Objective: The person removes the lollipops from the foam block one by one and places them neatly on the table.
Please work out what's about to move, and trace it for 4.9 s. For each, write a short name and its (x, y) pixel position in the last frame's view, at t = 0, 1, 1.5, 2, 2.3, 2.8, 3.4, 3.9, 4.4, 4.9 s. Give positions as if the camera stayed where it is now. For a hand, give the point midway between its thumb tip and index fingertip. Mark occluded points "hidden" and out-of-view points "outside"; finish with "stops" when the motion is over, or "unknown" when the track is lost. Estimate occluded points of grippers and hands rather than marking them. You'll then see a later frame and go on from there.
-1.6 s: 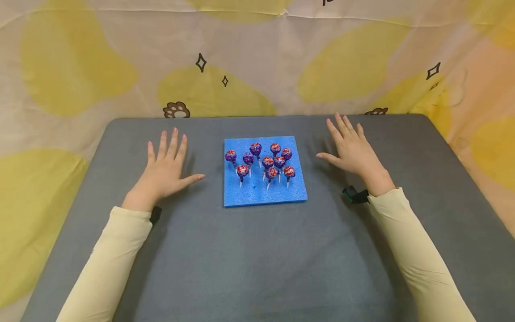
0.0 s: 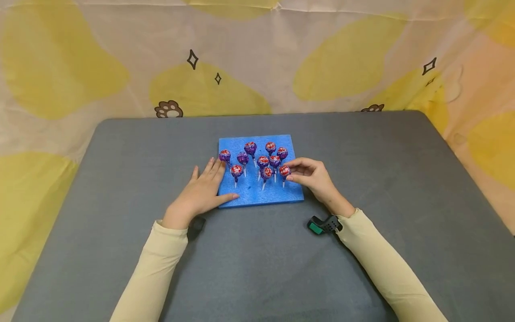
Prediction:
purple wrapped lollipop: (285, 173) (286, 170) (291, 164) (297, 158) (298, 155) (306, 147) (305, 149) stops
right hand: (283, 172) (285, 169) (290, 163) (298, 155) (300, 153) (307, 145) (305, 147) (304, 149) stops

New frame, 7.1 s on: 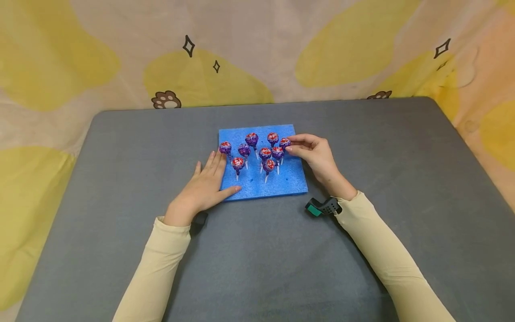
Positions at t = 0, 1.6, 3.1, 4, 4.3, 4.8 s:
purple wrapped lollipop: (285, 144) (292, 139) (320, 134) (320, 141) stops
right hand: (285, 143) (290, 138) (320, 132) (320, 138) stops

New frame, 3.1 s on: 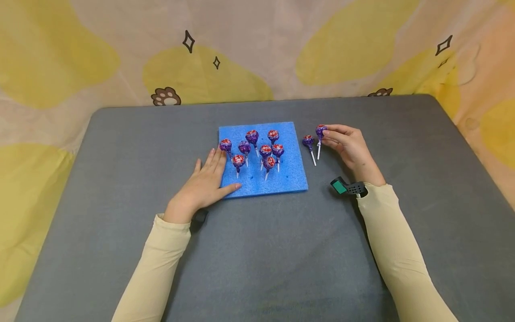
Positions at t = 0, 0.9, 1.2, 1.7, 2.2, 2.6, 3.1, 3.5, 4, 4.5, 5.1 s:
right hand: (320, 129) (321, 136) (319, 137) (319, 138) (320, 138) (320, 138) (320, 138) (322, 136) (325, 131) (313, 132) (293, 141)

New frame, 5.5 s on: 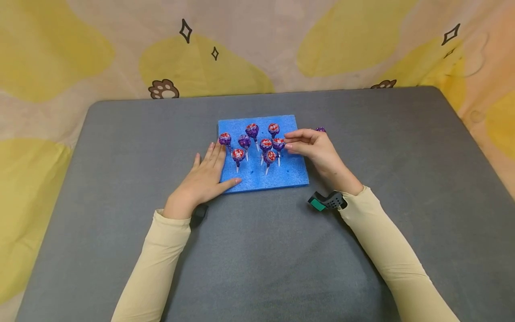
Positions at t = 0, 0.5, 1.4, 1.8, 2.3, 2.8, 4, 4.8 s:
purple wrapped lollipop: (278, 144) (278, 144) (279, 144) (279, 143) (282, 142) (283, 142) (301, 129) (335, 122)
right hand: (283, 142) (278, 143) (278, 145) (280, 144) (283, 142) (284, 142) (303, 129) (336, 121)

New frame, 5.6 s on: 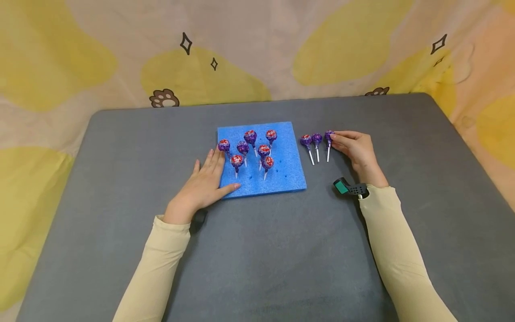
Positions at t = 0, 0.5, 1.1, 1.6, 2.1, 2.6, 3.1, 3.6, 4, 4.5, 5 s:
right hand: (329, 134) (326, 135) (326, 137) (328, 137) (329, 138) (330, 137) (331, 130) (315, 131) (294, 134) (274, 134) (270, 136)

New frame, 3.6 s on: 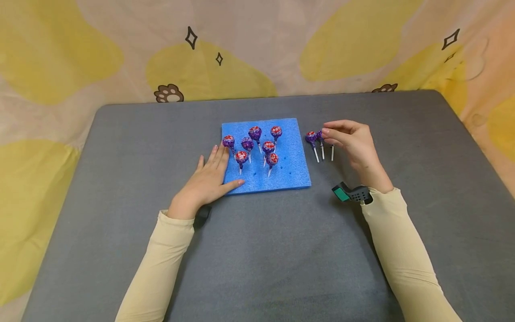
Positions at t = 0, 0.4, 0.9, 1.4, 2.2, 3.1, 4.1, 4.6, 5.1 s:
purple wrapped lollipop: (276, 132) (276, 132) (276, 132) (276, 133) (276, 133) (278, 131) (291, 125) (298, 122) (310, 119)
right hand: (321, 128) (299, 131) (279, 131) (275, 133) (274, 134) (276, 132) (289, 125) (297, 122) (309, 118)

